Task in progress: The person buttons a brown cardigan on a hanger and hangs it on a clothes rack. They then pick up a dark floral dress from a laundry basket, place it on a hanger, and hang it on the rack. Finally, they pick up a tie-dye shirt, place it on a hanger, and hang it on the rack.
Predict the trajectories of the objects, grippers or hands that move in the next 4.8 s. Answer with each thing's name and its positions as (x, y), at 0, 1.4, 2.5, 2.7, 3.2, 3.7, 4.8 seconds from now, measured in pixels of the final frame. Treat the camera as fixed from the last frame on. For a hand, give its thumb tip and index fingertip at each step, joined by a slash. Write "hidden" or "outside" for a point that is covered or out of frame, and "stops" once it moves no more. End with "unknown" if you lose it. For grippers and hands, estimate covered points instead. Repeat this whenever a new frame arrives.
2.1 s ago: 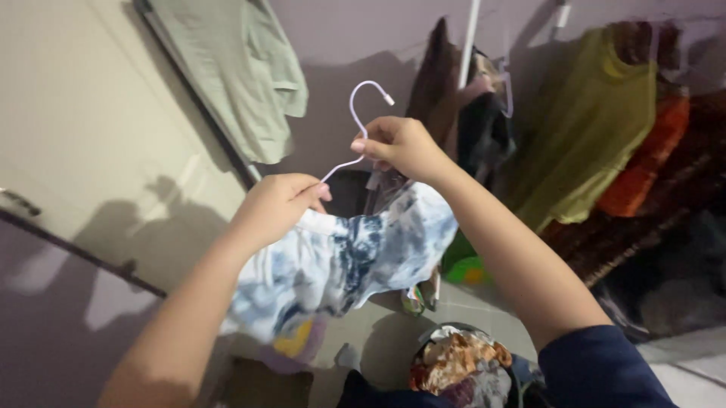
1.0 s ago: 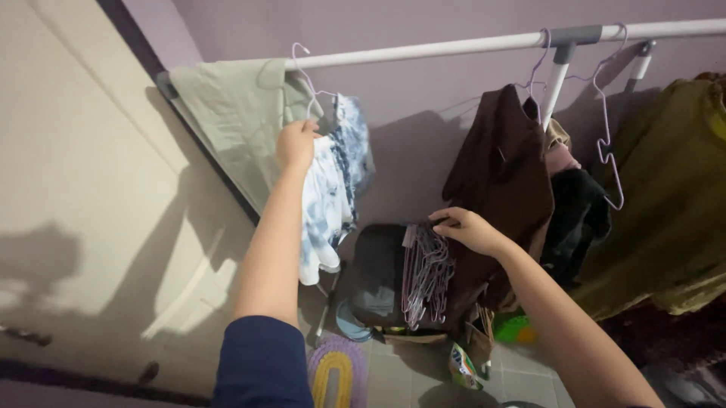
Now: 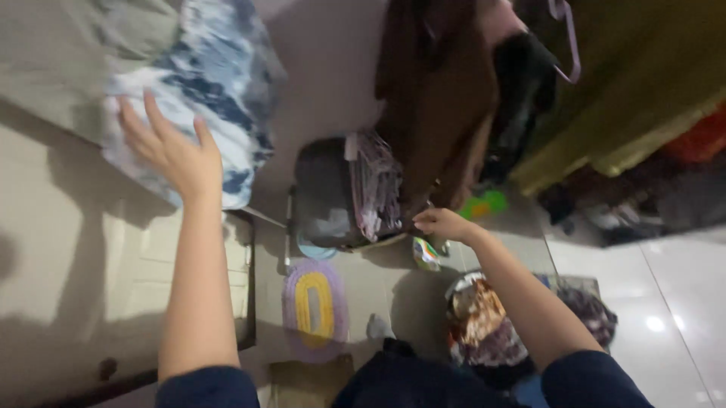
orange-brown tie-dye shorts: (485, 315) (515, 303) (568, 288) (611, 272) (694, 320) outside (667, 273)
left hand: (198, 120)/(151, 96) (446, 345)/(440, 342) (577, 319)/(550, 279) (607, 291)/(599, 264) (650, 272)/(681, 255) (643, 229)/(652, 213) (549, 218)/(554, 212)
right hand: (416, 224)/(414, 221) (497, 348)/(500, 342) (648, 327)/(618, 305) (717, 310)/(692, 279) (718, 295)/outside outside outside

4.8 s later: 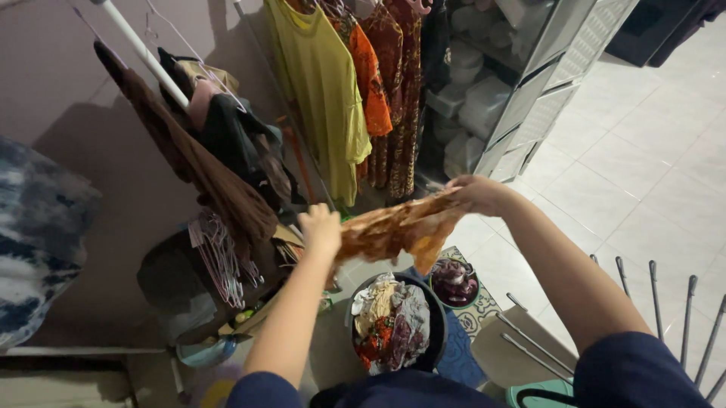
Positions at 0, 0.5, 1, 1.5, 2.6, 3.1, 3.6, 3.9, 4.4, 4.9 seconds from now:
orange-brown tie-dye shorts: (399, 230) (454, 252) (390, 253) (395, 227) (406, 313) (397, 239) (406, 306) (405, 289) (383, 209) (283, 342)
left hand: (332, 230)/(336, 224) (416, 242)/(414, 226) (322, 230)/(322, 223) (328, 186)/(329, 191) (328, 280)/(335, 287) (315, 190)/(317, 174) (337, 232)/(332, 239) (336, 218)/(325, 216) (321, 232)/(321, 223) (206, 332)/(206, 333)
right hand: (451, 201)/(448, 190) (403, 221)/(400, 205) (464, 191)/(455, 195) (452, 197)/(455, 190) (484, 274)/(472, 277) (491, 189)/(477, 181) (464, 255)/(462, 257) (477, 214)/(457, 208) (431, 178)/(428, 172) (309, 287)/(300, 286)

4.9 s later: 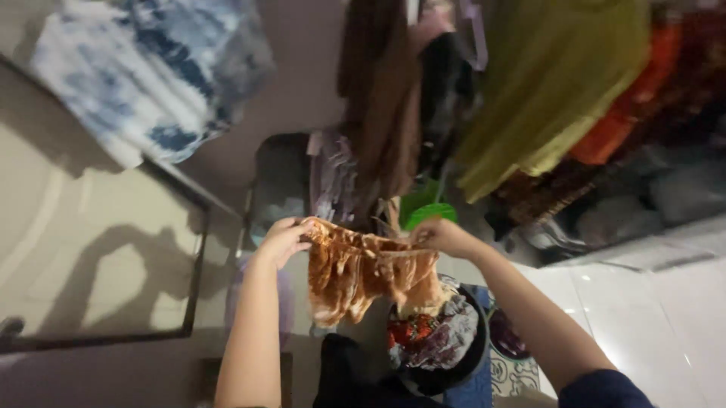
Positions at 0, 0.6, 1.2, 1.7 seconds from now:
orange-brown tie-dye shorts: (369, 272) (321, 238) (320, 216) (319, 213)
right hand: (420, 244)/(412, 238) (370, 237)/(370, 233) (391, 207)/(395, 208) (389, 178)/(390, 187)

